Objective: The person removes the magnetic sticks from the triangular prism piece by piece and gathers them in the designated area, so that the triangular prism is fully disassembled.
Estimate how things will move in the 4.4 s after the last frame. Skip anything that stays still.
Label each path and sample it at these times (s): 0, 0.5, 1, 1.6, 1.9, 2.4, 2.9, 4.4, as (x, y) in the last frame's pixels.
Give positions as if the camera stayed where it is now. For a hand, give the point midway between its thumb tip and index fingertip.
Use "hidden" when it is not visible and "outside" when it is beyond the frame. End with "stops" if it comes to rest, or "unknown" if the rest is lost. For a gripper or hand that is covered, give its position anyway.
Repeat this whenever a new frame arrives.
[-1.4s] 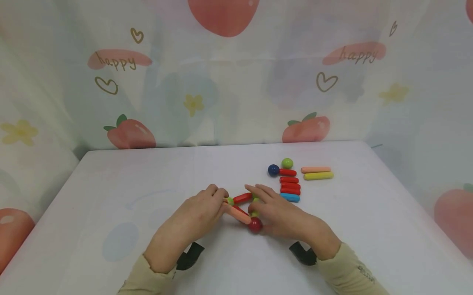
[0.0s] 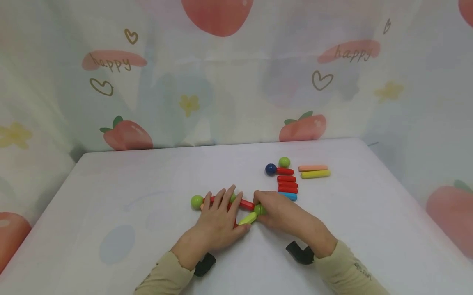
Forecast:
green magnetic ball: (259, 210) (260, 211) (261, 212) (265, 203) (271, 192) (283, 175) (291, 162) (292, 155)
right hand: (264, 214) (263, 217) (264, 217) (268, 206) (275, 195) (287, 178) (294, 163) (297, 153)

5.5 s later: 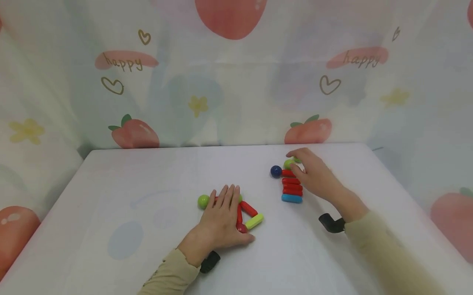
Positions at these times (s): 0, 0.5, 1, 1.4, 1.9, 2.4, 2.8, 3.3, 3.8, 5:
short lime magnetic stick: (254, 221) (254, 221) (254, 221) (253, 226) (254, 226) (255, 228) (261, 223) (274, 209) (285, 203) hidden
right hand: (297, 162) (280, 182) (264, 209) (259, 227) (257, 230) (258, 231) (264, 225) (277, 213) (288, 205) (290, 203)

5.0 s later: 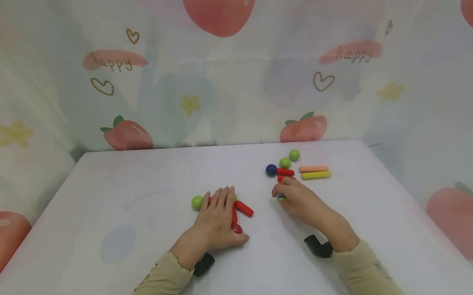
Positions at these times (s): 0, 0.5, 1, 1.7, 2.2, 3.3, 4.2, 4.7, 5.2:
short red magnetic stick: (245, 208) (245, 208) (249, 211) (249, 212) (252, 212) (278, 204) (286, 207) stops
dark red magnetic ball: (236, 229) (236, 229) (243, 235) (243, 234) (243, 234) (243, 234) (243, 234) (246, 229) (249, 228)
right hand: (285, 202) (263, 210) (256, 215) (253, 214) (258, 214) (283, 206) (293, 208) (289, 208) (271, 213)

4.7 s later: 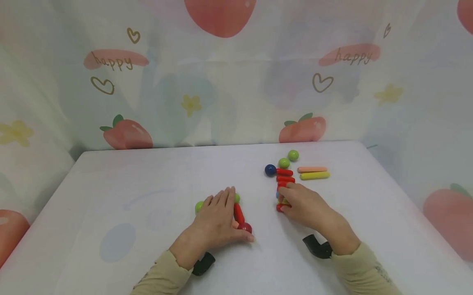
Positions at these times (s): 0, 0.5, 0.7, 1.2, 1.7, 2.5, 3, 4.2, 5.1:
dark red magnetic ball: (245, 229) (248, 227) (255, 221) (257, 217) (257, 216) (264, 210) (273, 194) (300, 156) (304, 158)
short red magnetic stick: (239, 214) (241, 212) (244, 209) stops
right hand: (288, 208) (270, 212) (263, 218) (261, 221) (261, 221) (268, 216) (276, 199) (303, 162) (309, 157)

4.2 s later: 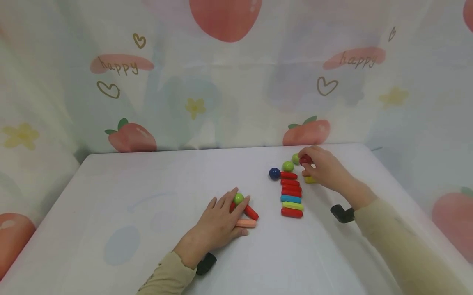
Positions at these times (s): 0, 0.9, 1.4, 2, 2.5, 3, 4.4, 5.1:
right hand: (308, 165) (313, 160) (313, 158) (308, 161) (283, 180) (264, 203) (256, 209) (260, 211)

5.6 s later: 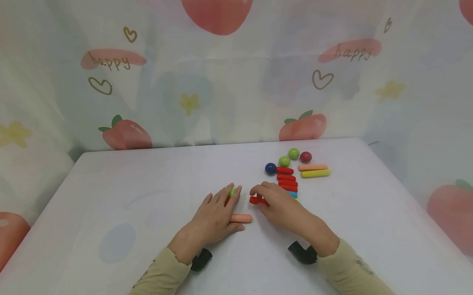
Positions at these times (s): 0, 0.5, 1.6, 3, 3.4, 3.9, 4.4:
short red magnetic stick: (258, 201) (268, 199) (286, 212) (296, 215) stops
green magnetic ball: (232, 192) (232, 192) (232, 192) (238, 199) stops
right hand: (262, 202) (274, 201) (290, 214) (255, 222) (257, 223) (249, 227) (250, 229)

